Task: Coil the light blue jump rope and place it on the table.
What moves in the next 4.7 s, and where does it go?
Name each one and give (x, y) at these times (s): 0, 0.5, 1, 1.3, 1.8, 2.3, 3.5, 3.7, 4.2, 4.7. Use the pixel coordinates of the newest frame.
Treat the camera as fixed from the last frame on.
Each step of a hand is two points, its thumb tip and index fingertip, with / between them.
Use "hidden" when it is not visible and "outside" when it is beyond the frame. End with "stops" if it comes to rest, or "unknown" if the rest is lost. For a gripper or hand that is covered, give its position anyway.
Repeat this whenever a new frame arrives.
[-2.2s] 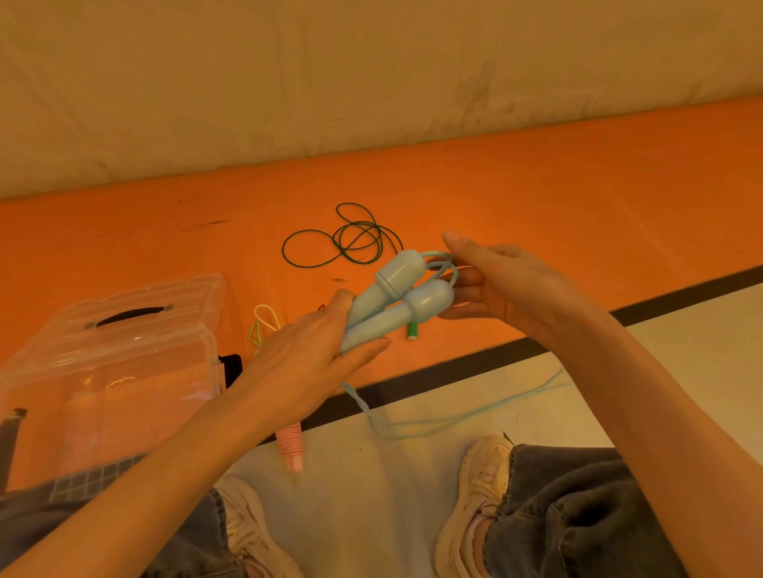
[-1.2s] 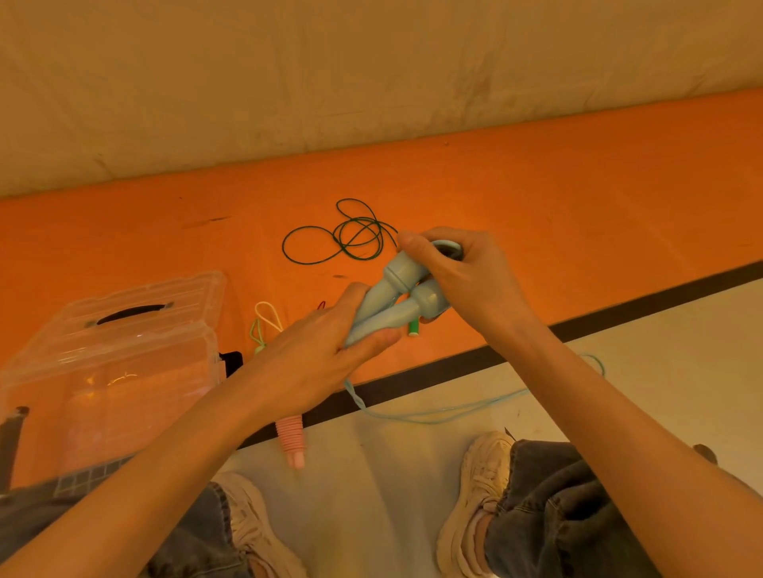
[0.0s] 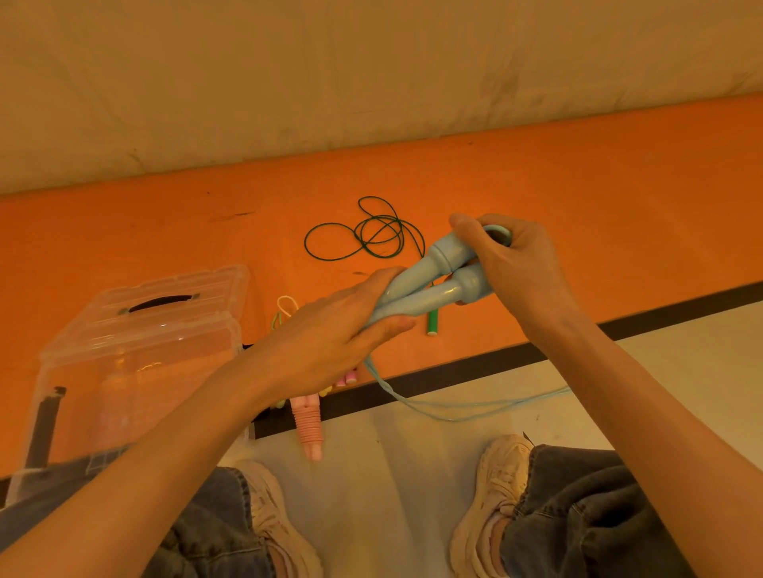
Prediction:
light blue jump rope: (429, 292) (424, 254) (382, 262) (405, 278) (431, 295) (404, 286) (456, 344) (471, 367) (445, 325) (351, 225)
left hand: (413, 320)/(418, 278) (414, 281)/(411, 248) (371, 283)/(368, 240) (393, 293)/(406, 247) (420, 306)/(429, 257) (398, 311)/(398, 247) (441, 373)/(458, 274) (459, 418)/(469, 343) (438, 368)/(428, 315) (371, 257)/(352, 236)
right hand: (455, 216)/(453, 249) (440, 317)/(425, 293) (415, 349)/(404, 332) (449, 298)/(436, 286) (449, 267)/(443, 262) (434, 299)/(431, 281) (427, 227)/(432, 213) (418, 249)/(422, 235) (458, 232)/(463, 223) (466, 267)/(462, 267)

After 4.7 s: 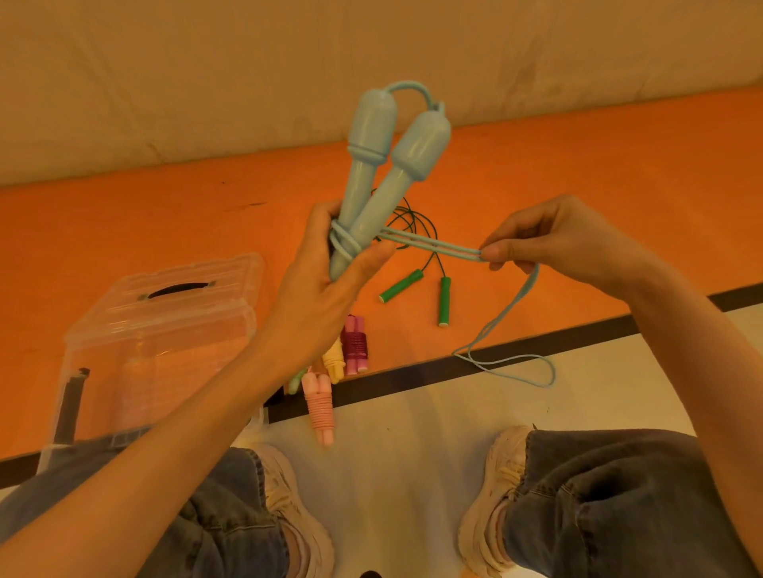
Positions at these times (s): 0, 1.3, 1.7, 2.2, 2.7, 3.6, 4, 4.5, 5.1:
light blue jump rope: (371, 209) (323, 210) (370, 250) (389, 294) (402, 331) (470, 381) (469, 366) (441, 321) (406, 273)
left hand: (391, 239)/(372, 220) (345, 230)/(310, 185) (379, 284)/(360, 205) (380, 314)/(372, 263) (396, 353)/(402, 269) (452, 409)/(458, 350) (444, 388)/(450, 334) (435, 351)/(425, 293) (403, 302)/(386, 266)
right hand: (483, 252)/(478, 252) (492, 323)/(476, 326) (538, 292)/(515, 302) (506, 296)/(481, 304) (515, 221)/(500, 213) (453, 242)/(452, 240) (462, 248)/(457, 244) (472, 242)/(468, 233) (500, 246)/(507, 256)

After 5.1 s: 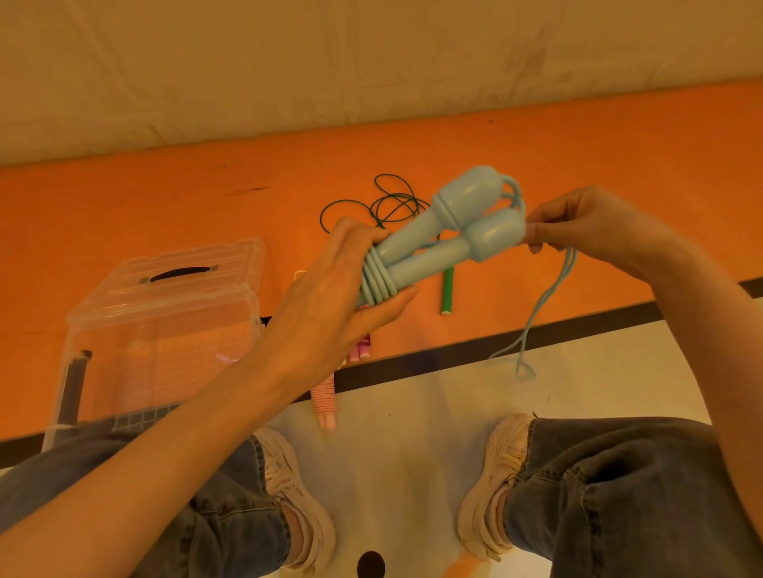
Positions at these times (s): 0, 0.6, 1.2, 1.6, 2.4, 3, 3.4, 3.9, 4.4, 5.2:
light blue jump rope: (417, 256) (358, 227) (373, 242) (389, 257) (347, 266) (453, 394) (489, 396) (475, 366) (395, 252) (340, 223)
left hand: (417, 284)/(399, 249) (375, 248)/(349, 226) (394, 270)/(353, 206) (403, 301)/(366, 231) (342, 295)/(331, 241) (439, 421)/(462, 301) (453, 422)/(473, 366) (468, 388)/(443, 330) (411, 280)/(377, 247) (355, 230)/(326, 234)
right hand: (512, 232)/(519, 242) (505, 315)/(498, 324) (518, 304)/(502, 317) (522, 292)/(497, 306) (566, 214)/(541, 227) (522, 207)/(520, 218) (491, 221)/(506, 240) (486, 226)/(506, 243) (489, 231)/(497, 243) (486, 308)/(477, 316)

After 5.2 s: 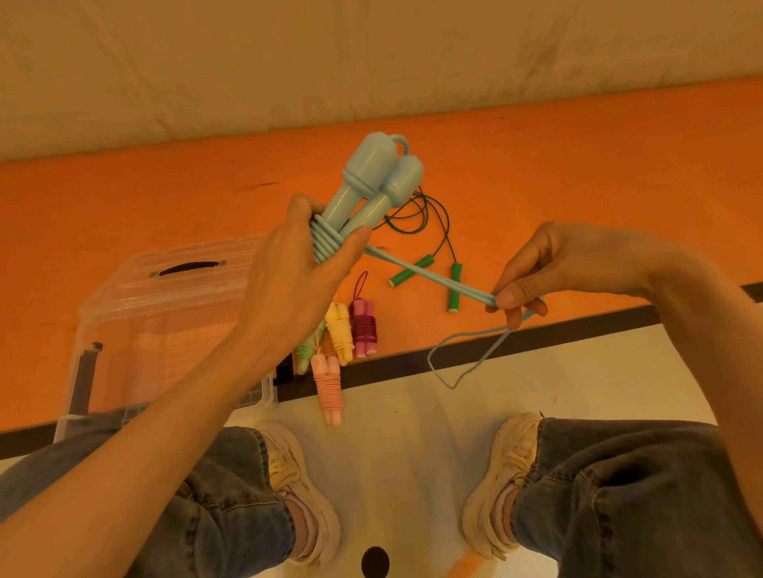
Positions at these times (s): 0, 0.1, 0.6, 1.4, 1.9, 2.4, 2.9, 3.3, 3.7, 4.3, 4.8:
light blue jump rope: (352, 218) (345, 217) (322, 215) (387, 291) (396, 318) (438, 373) (475, 373) (403, 260) (365, 232) (380, 246) (358, 235)
left hand: (367, 225)/(338, 228) (359, 223)/(335, 227) (336, 224)/(316, 211) (406, 313)/(373, 282) (404, 324)/(403, 303) (440, 384)/(460, 290) (462, 389)/(477, 341) (435, 291)/(411, 248) (397, 249)/(375, 230) (408, 278)/(384, 225) (378, 258)/(353, 212)
right hand: (498, 305)/(488, 314) (497, 297)/(492, 309) (526, 292)/(502, 314) (530, 265)/(513, 300) (541, 237)/(527, 213) (503, 205)/(505, 214) (484, 223)/(488, 229) (493, 227)/(498, 233) (490, 263)/(482, 273) (492, 290)/(500, 311) (499, 279)/(478, 281)

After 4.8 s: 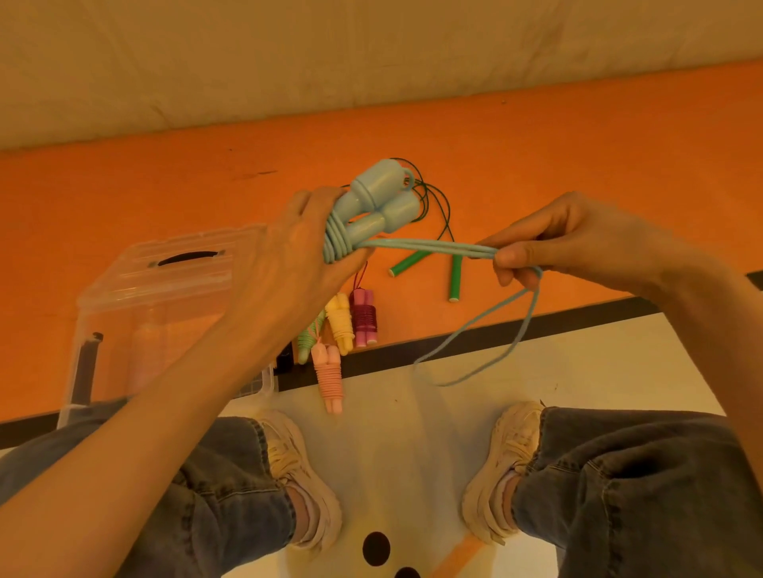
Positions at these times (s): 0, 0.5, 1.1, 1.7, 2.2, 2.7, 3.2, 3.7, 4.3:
light blue jump rope: (355, 220) (358, 260) (430, 379) (452, 358) (434, 287) (360, 219) (355, 225) (340, 219) (373, 246)
left hand: (376, 244)/(350, 198) (366, 278)/(349, 242) (427, 407)/(406, 379) (465, 388)/(432, 344) (462, 332)/(444, 264) (391, 225)/(368, 204) (394, 235)/(357, 213) (384, 235)/(350, 206) (396, 271)/(360, 232)
right hand: (500, 265)/(478, 267) (569, 186)/(556, 181) (504, 186)/(501, 170) (504, 196)/(500, 188) (500, 204)/(496, 194) (482, 239)/(482, 241) (484, 271)/(476, 281) (498, 294)/(492, 302) (516, 292)/(486, 302)

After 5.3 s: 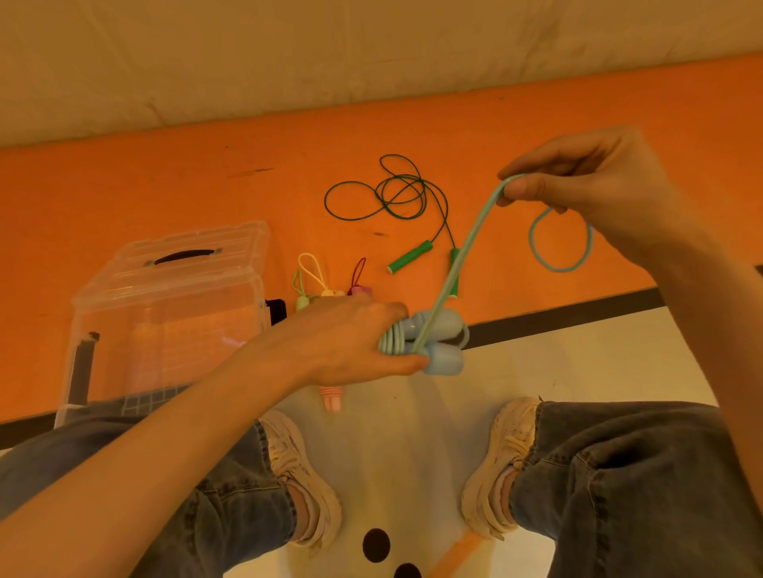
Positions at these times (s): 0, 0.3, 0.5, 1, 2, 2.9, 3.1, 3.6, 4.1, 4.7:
light blue jump rope: (411, 340) (439, 368) (441, 365) (448, 327) (354, 214) (370, 239) (381, 259) (375, 257) (394, 298) (434, 352)
left hand: (426, 360)/(393, 334) (448, 379)/(416, 362) (453, 380)/(448, 319) (463, 361)/(463, 265) (387, 228)/(353, 200) (388, 260)/(367, 205) (388, 282)/(379, 216) (402, 275)/(374, 242) (406, 317)/(388, 288) (450, 382)/(417, 347)
right hand: (507, 185)/(497, 169) (470, 196)/(465, 188) (467, 206)/(462, 196) (478, 203)/(476, 198) (485, 271)/(477, 283) (491, 297)/(475, 313) (483, 286)/(469, 307) (491, 289)/(465, 295) (507, 188)/(494, 157) (463, 195)/(452, 176)

